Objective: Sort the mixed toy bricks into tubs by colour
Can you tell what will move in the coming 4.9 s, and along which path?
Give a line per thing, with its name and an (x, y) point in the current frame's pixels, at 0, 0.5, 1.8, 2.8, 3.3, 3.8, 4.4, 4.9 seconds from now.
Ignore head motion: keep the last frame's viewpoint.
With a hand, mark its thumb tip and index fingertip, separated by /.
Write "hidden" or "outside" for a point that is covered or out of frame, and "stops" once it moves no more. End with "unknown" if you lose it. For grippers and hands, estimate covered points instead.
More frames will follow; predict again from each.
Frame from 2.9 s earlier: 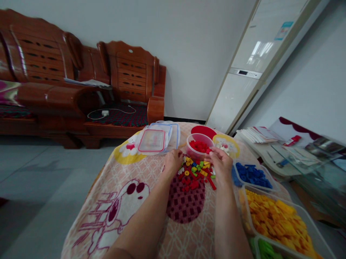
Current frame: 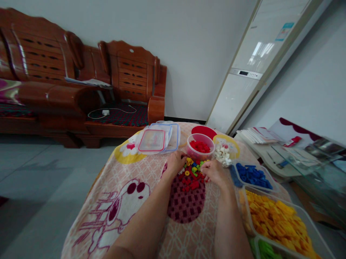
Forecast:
right hand: (202, 170)/(201, 173) (192, 176)/(193, 175) unknown

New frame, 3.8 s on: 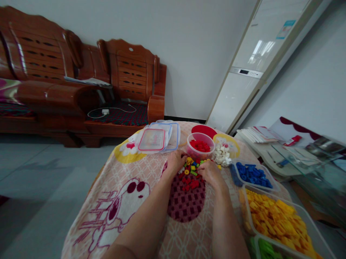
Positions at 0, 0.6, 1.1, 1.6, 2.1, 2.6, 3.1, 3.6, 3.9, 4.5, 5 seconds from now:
right hand: (201, 171)/(197, 174) (199, 172)/(197, 173) (206, 154)/(208, 152) (205, 169)/(205, 173) (205, 175)/(204, 173) (201, 172)/(202, 175) (207, 153)/(209, 155) (211, 152)/(212, 151) (205, 159)/(205, 160) (203, 175)/(197, 174) (200, 170)/(198, 170)

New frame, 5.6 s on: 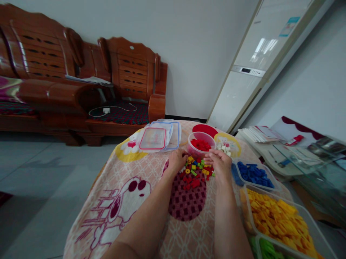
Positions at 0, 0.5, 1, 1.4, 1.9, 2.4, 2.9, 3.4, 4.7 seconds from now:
small red brick: hidden hidden hidden (209, 174) (209, 174) (209, 174) (208, 175) (208, 154) hidden
right hand: (209, 154)/(209, 151) (202, 176)/(198, 175) (200, 175)/(199, 174) (207, 155)/(208, 154) (210, 158)/(209, 158) (207, 170)/(207, 174) (209, 177)/(207, 179) (209, 155)/(210, 154) (206, 176)/(204, 177)

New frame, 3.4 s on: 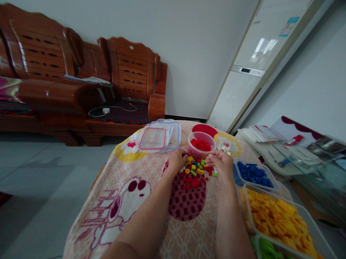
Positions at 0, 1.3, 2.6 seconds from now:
right hand: (208, 155)/(209, 154) (206, 175)/(203, 177) (201, 182)/(204, 182)

